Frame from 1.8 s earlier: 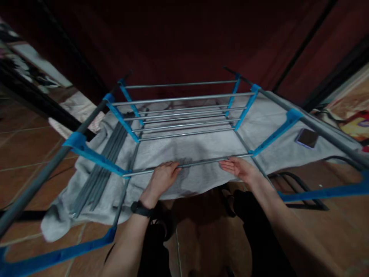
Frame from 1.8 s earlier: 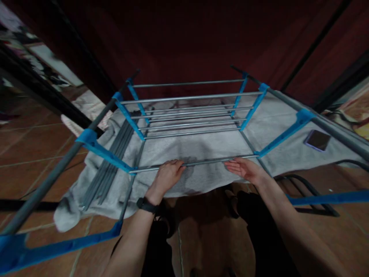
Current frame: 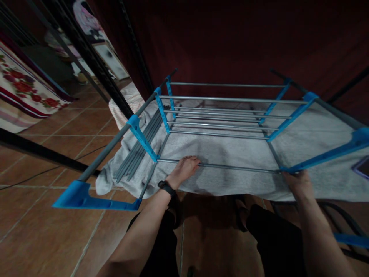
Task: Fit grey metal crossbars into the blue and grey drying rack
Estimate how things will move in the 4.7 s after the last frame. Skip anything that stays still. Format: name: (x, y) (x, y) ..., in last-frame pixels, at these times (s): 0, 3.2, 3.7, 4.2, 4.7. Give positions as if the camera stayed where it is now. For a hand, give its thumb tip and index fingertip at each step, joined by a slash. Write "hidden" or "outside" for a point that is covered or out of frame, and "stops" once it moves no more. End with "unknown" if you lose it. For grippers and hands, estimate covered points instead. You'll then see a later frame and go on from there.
blue and grey drying rack: (218, 129) (220, 126) (220, 120) (216, 118) (220, 116)
grey metal crossbar: (218, 166) (216, 162) (216, 153) (216, 147) (221, 147)
left hand: (198, 167)/(200, 167) (150, 150)/(156, 153) (154, 138)/(159, 143) (159, 134)/(163, 137) (163, 143)/(165, 140)
right hand: (283, 172)/(290, 168) (288, 158)/(283, 161) (285, 147)/(280, 152) unknown

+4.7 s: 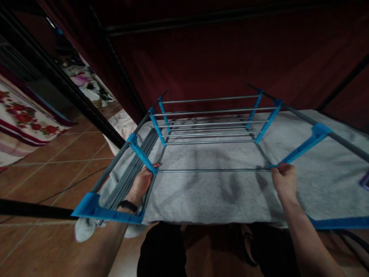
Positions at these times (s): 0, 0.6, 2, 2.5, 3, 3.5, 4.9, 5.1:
left hand: (153, 172)/(155, 167) (160, 176)/(160, 169) (165, 174)/(160, 170) stops
right hand: (266, 167)/(268, 162) (240, 172)/(238, 172) (282, 180)/(284, 173) unknown

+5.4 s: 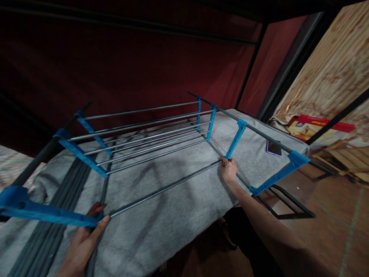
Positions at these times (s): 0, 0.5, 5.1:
left hand: (110, 214)/(106, 206) (104, 213)/(98, 206) (91, 226)/(100, 216)
right hand: (225, 164)/(222, 159) (227, 165)/(231, 160) (228, 154)/(226, 154)

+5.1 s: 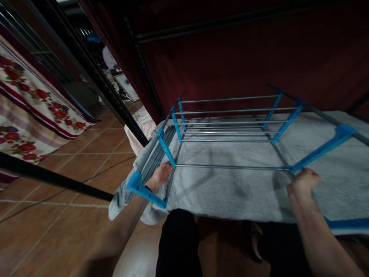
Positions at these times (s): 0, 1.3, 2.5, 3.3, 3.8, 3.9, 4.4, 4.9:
grey metal crossbar: hidden hidden hidden (156, 164) (106, 181) (91, 185) (223, 192) (225, 172)
left hand: (172, 164)/(175, 162) (177, 166)/(176, 163) (161, 171)/(162, 163) (155, 177)/(154, 175) (123, 220)/(119, 225) (118, 233)/(117, 235) (208, 211)/(204, 214) (216, 176)/(213, 177)
right hand: (299, 163)/(296, 162) (219, 168)/(217, 166) (221, 169)/(218, 168) (221, 169)/(219, 166) (229, 166)/(224, 163) (231, 167)/(226, 164) (253, 165)/(250, 162) (269, 166)/(269, 159)

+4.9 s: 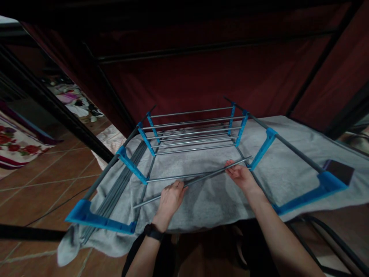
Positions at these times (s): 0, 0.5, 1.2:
right hand: (232, 169)/(231, 162) (229, 166)/(229, 164) (233, 176)/(234, 173)

